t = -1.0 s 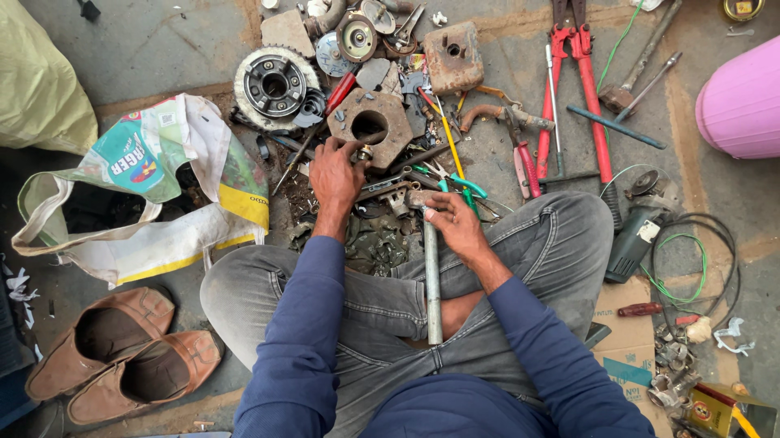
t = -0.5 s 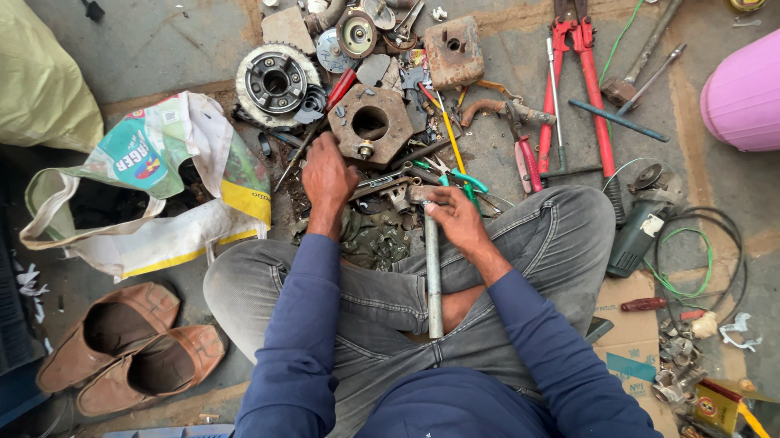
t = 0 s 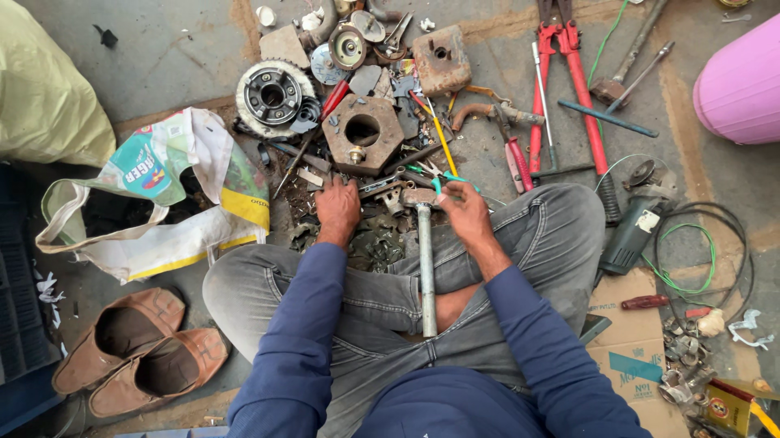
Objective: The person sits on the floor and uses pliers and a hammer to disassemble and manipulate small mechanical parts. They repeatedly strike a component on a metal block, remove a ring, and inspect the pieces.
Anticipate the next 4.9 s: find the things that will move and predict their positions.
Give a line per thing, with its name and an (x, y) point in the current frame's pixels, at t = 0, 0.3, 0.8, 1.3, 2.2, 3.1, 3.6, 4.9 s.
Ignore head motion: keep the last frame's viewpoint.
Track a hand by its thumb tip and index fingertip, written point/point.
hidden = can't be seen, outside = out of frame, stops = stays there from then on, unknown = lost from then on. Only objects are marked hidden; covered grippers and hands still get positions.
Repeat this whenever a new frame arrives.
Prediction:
long dark steel chisel: (299, 153) (299, 153) (288, 146) (277, 144) (239, 106) (333, 93) (342, 95) (346, 92)
silver wrench: (380, 187) (380, 190) (361, 189) stops
left hand: (353, 188)/(352, 182) (358, 204)/(349, 194) (297, 147)/(283, 152) (297, 133)/(282, 153) (265, 103)/(258, 108) (354, 115)/(328, 90) (358, 118)/(337, 89) (363, 118)/(342, 91)
right hand: (438, 191)/(444, 178) (451, 182)/(455, 176) (445, 184)/(449, 175) (435, 185)/(443, 173) (429, 191)/(436, 175) (427, 196)/(435, 179) stops

